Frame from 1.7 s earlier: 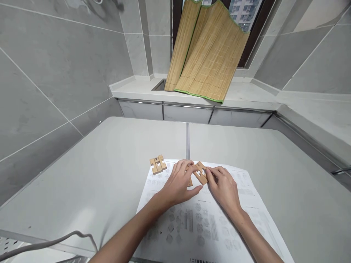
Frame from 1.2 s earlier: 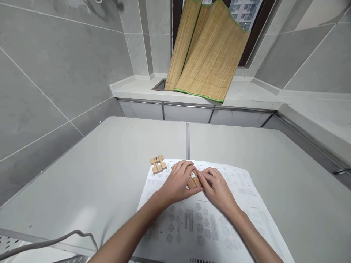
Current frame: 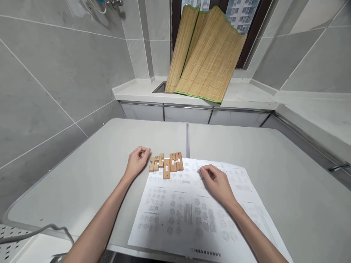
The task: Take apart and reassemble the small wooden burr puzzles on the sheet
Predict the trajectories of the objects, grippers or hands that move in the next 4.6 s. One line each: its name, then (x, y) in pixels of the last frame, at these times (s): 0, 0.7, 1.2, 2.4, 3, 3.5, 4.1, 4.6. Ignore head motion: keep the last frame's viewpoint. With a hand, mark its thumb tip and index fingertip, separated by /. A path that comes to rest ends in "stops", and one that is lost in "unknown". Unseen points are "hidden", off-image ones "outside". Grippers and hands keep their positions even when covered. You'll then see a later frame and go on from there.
light notched wooden block: (152, 164) (152, 164) (152, 164) (149, 160) (148, 159) (187, 179) (195, 183) (191, 172)
light notched wooden block: (156, 164) (156, 164) (156, 164) (154, 161) (153, 159) (193, 180) (201, 185) (201, 185)
light notched wooden block: (161, 161) (161, 161) (161, 161) (160, 159) (158, 158) (199, 179) (207, 186) (207, 185)
left hand: (149, 149)/(148, 155) (149, 151)/(140, 158) (150, 151)/(141, 158) (163, 169)/(160, 153) (161, 163)/(156, 151) (205, 196)/(200, 170) (203, 202)/(201, 177) (200, 188)/(193, 167)
right hand: (202, 168)/(201, 175) (207, 167)/(219, 176) (213, 165)/(226, 175) (211, 166)/(223, 177) (210, 166)/(221, 176) (211, 164)/(223, 174) (206, 171)/(216, 177) (203, 198)/(203, 180)

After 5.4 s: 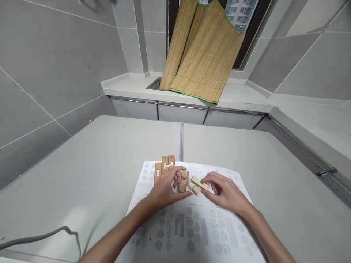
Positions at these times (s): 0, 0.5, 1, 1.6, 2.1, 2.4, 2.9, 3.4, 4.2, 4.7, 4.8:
light notched wooden block: (184, 181) (183, 179) (185, 180) (188, 182) (189, 181) (189, 181) (193, 193) (191, 179) stops
light notched wooden block: (194, 188) (193, 186) (196, 175) (200, 174) (200, 174) (200, 174) (200, 174) (201, 176) (207, 173) (208, 182) (208, 182)
light notched wooden block: (200, 183) (200, 178) (203, 176) (189, 183) (187, 183) (189, 185) (196, 192) (197, 186) (193, 186) stops
left hand: (192, 195)/(187, 172) (194, 195)/(185, 170) (197, 199)/(186, 171) (199, 201)/(190, 174) (198, 198)/(191, 173) (198, 199)/(192, 170) (201, 208)/(198, 178) (192, 178)/(193, 187) (188, 174)/(190, 178) (191, 177)/(190, 180) (191, 178)/(191, 180)
right hand: (205, 189)/(202, 186) (198, 192)/(197, 183) (206, 181)/(203, 175) (200, 190)/(194, 182) (200, 193)/(194, 190) (200, 188)/(196, 183) (201, 184)/(200, 185) (202, 183)/(203, 182) (205, 179)/(200, 171) (204, 181)/(205, 181) (203, 182)/(206, 180)

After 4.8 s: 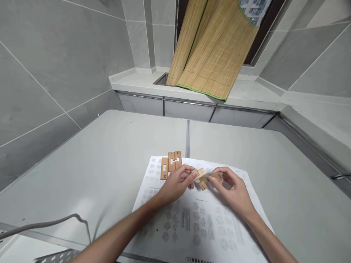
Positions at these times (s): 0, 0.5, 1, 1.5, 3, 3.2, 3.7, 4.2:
light notched wooden block: (200, 174) (199, 179) (198, 176) (196, 177) (232, 163) (232, 163) (235, 164) (235, 164)
light notched wooden block: (215, 178) (204, 184) (205, 181) (205, 181) (235, 163) (235, 163) stops
light notched wooden block: (201, 183) (197, 187) (200, 187) (203, 185) (233, 164) (233, 164) stops
left hand: (199, 173)/(197, 175) (199, 177)/(196, 177) (206, 201)/(204, 171) (208, 202)/(204, 172) (197, 185)/(201, 180) (197, 184)/(200, 181) (198, 184)/(200, 186) (199, 185)/(200, 187)
right hand: (210, 177)/(213, 176) (204, 189)/(205, 183) (206, 185)/(208, 183) (211, 179)/(206, 176) (238, 163)/(242, 168) (239, 163)/(243, 168) (215, 178)/(219, 188) (205, 183)/(216, 195)

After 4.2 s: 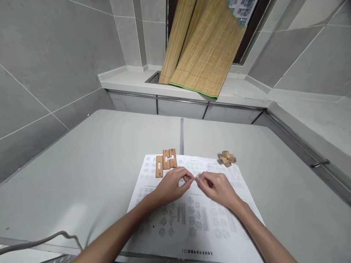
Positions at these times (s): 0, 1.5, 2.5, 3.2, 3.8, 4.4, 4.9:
flat brown wooden piece with closed slot: (159, 167) hidden hidden (172, 178) (171, 174) (167, 166) (175, 157)
flat brown C-notched wooden piece: (166, 159) (168, 163) (180, 180) stops
flat brown C-notched wooden piece: (173, 158) (173, 159) (187, 177) (190, 179) (193, 172) (200, 167) (203, 163)
left hand: (193, 181)/(194, 183) (183, 172)/(177, 153) (194, 196)/(193, 168) (175, 165)/(175, 164) (176, 165)/(166, 169) (172, 165)/(163, 169) (177, 162)/(180, 164)
right hand: (199, 179)/(209, 190) (199, 179)/(209, 189) (198, 179)/(208, 190) (191, 190)/(188, 169) (196, 183)/(190, 171) (202, 172)/(202, 167) (205, 168)/(204, 172)

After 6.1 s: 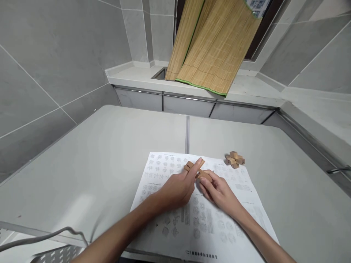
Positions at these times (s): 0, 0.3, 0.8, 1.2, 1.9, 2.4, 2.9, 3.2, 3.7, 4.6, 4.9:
flat brown wooden piece with closed slot: (199, 166) (205, 172) (209, 169) (206, 170) (205, 171) (204, 171) (218, 159) (218, 160) (216, 161) (214, 161) (207, 166)
flat brown C-notched wooden piece: (184, 177) (184, 177) (184, 177) (184, 177) (184, 177) (184, 177) (195, 182) (194, 183) (184, 161) (200, 162) (205, 169)
flat brown C-notched wooden piece: (197, 171) (196, 172) (201, 166) (202, 164) (201, 166) (202, 166) (218, 155) (218, 155) (216, 155) (211, 157) (206, 160)
left hand: (191, 184)/(201, 161) (197, 189)/(210, 167) (193, 183)/(209, 167) (196, 181)/(202, 172) (197, 180)/(198, 175) (196, 179)/(201, 174) (203, 199)/(199, 169) (200, 199)/(200, 168) (190, 169)/(185, 149) (193, 165)/(196, 170) (196, 167)/(197, 171)
right hand: (200, 177)/(201, 187) (199, 181)/(203, 192) (206, 175)/(203, 184) (207, 176)/(201, 181) (203, 177)/(198, 185) (203, 179)/(197, 186) (218, 165)/(212, 167) (218, 165)/(212, 166) (216, 166)/(211, 168) (215, 167)/(210, 171) (210, 173)/(211, 179)

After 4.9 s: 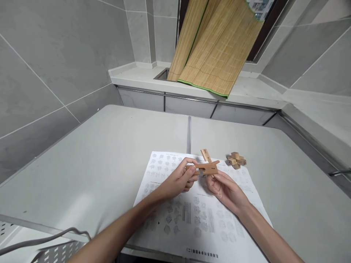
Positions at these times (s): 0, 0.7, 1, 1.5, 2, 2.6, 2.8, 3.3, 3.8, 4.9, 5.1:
flat brown wooden piece with closed slot: (209, 166) (202, 175) (203, 183) (199, 178) (198, 175) (218, 158) (221, 159) (225, 156) stops
flat brown C-notched wooden piece: (207, 169) (210, 174) (214, 183) (211, 180) (209, 173) (216, 158) (220, 157) (224, 155) stops
flat brown C-notched wooden piece: (207, 160) (206, 169) (207, 177) (205, 175) (203, 172) (218, 161) (222, 160) (226, 158) stops
left hand: (197, 166)/(198, 171) (200, 168)/(200, 175) (205, 175)/(200, 184) (201, 169)/(197, 179) (199, 166)/(197, 177) (194, 164)/(192, 164) (194, 165)/(192, 165) (189, 159)/(188, 164) (166, 143)/(165, 148) stops
right hand: (212, 172)/(212, 179) (208, 183)/(206, 196) (208, 191)/(206, 204) (205, 189)/(202, 202) (206, 185)/(203, 200) (221, 160)/(221, 170) (226, 158)/(226, 168) (212, 167)/(216, 177) (208, 169)/(211, 180) (211, 168)/(224, 182) (214, 167)/(225, 180)

